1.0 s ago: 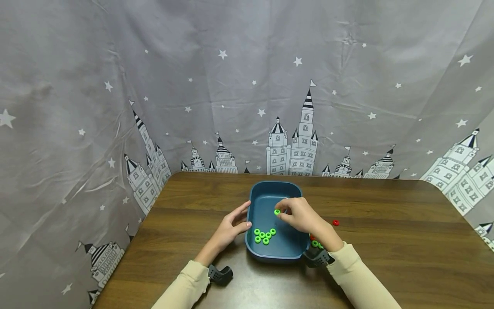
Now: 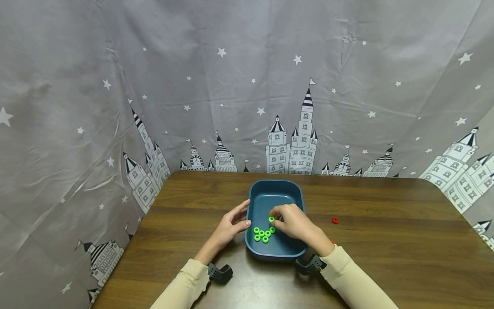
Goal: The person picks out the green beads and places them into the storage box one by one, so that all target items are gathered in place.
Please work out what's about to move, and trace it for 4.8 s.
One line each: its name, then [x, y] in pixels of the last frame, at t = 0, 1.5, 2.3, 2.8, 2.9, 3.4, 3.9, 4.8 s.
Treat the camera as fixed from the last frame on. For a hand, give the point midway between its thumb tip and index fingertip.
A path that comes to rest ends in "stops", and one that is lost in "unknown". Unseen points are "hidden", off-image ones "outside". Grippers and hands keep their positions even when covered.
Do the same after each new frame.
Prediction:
right hand: [261, 220] [269, 226] [264, 219] [285, 208] [291, 208] [302, 217] [297, 225] [297, 231]

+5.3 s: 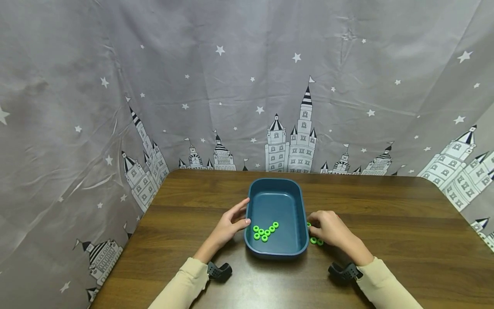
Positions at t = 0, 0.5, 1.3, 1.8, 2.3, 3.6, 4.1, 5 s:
green ring bead: [310, 226] [311, 215] [303, 208] [285, 212] [275, 224] [272, 237] stops
right hand: [298, 224] [302, 215] [292, 207] [275, 212] [265, 225] [263, 236] [263, 236] [272, 216]

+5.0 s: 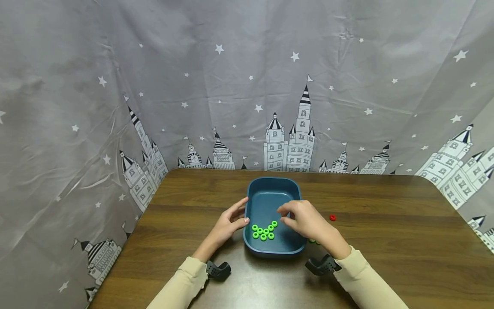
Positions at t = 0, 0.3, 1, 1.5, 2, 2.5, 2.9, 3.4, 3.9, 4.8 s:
green ring bead: [317, 243] [317, 243] [317, 243] [317, 243] [317, 239] [317, 238] [317, 239] [319, 236] [317, 220] [282, 214]
right hand: [271, 215] [287, 210] [307, 224] [309, 235] [308, 239] [308, 240] [308, 241] [308, 236] [307, 220] [271, 215]

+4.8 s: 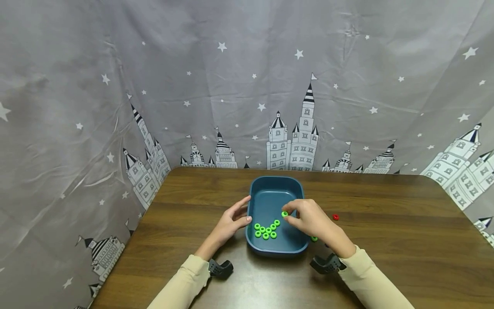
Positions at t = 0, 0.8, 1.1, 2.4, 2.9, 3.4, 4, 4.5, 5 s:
green ring bead: [285, 214] [277, 223] [278, 227] stops
right hand: [274, 214] [266, 225] [268, 227] [272, 227] [269, 224] [275, 214] [304, 215] [309, 228] [304, 236]

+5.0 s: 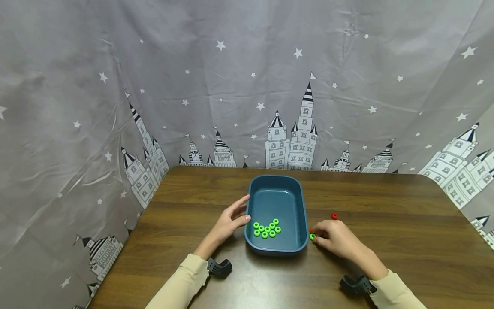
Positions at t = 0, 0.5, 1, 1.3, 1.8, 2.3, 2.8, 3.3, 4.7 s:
green ring bead: [313, 236] [312, 237] [312, 237] [312, 237] [315, 227] [307, 210] [289, 204] [277, 210] [280, 222]
right hand: [303, 235] [302, 237] [301, 238] [302, 237] [304, 227] [297, 210] [279, 205] [267, 211] [272, 223]

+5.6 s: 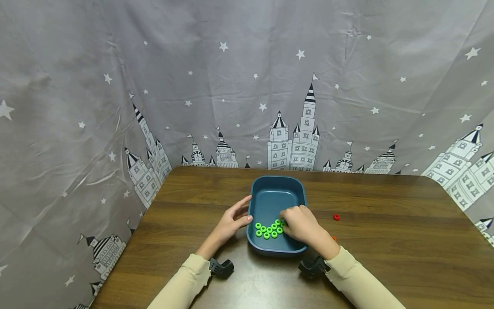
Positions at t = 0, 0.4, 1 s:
right hand: [276, 223] [275, 224] [268, 216]

